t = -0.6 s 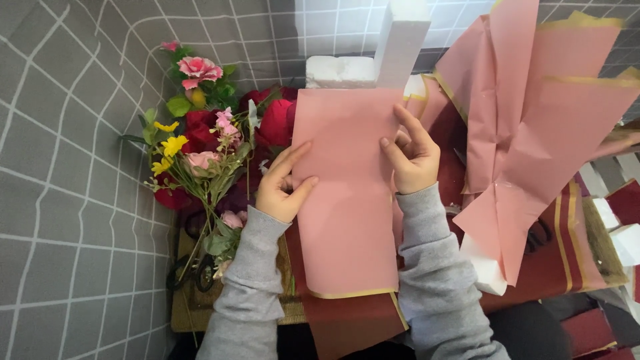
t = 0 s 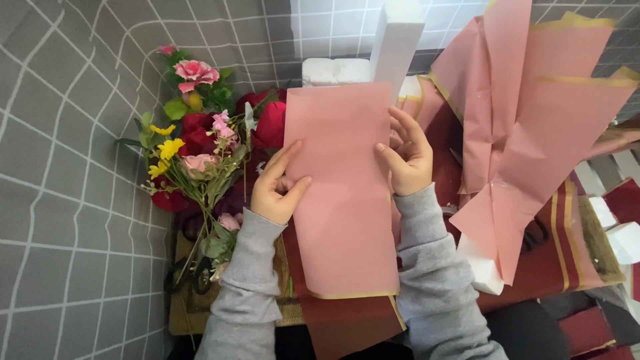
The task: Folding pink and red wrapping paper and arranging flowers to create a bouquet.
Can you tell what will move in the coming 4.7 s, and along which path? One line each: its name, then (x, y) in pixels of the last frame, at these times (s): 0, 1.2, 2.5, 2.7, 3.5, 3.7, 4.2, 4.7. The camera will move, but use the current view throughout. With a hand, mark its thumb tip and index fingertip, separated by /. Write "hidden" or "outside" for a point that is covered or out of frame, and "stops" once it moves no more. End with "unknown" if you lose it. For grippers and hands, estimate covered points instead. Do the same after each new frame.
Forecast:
pink wrapping paper sheet with gold edge: (342, 188) (343, 186) (345, 172) (343, 173) (360, 173) (357, 175) (344, 222) (340, 235)
left hand: (307, 178)/(298, 142) (308, 181)/(293, 140) (308, 189)/(306, 161) (306, 189)/(304, 161) (313, 182)/(319, 169) (310, 179)/(319, 167) (305, 191)/(325, 192) (317, 194)/(327, 195)
right hand: (378, 145)/(397, 109) (376, 147)/(384, 121) (386, 140)/(396, 113) (385, 140)/(395, 113) (399, 134)/(412, 109) (396, 136)/(408, 109) (390, 135)/(395, 113) (343, 173)/(335, 161)

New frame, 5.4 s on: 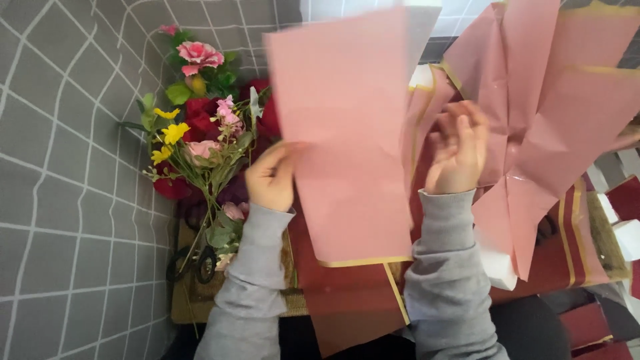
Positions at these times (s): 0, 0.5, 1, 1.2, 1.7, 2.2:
pink wrapping paper sheet with gold edge: (346, 140) (323, 119) (313, 117) stops
left hand: (296, 154)/(302, 146) (274, 147)/(282, 137) (282, 148)/(273, 125) (283, 148)/(272, 127) (287, 147)/(274, 128) (283, 148)/(269, 130)
right hand: (465, 119)/(468, 102) (377, 173)/(384, 113) (368, 159)/(392, 117) (366, 161)/(379, 126) (369, 163)/(371, 130) (367, 164)/(395, 109)

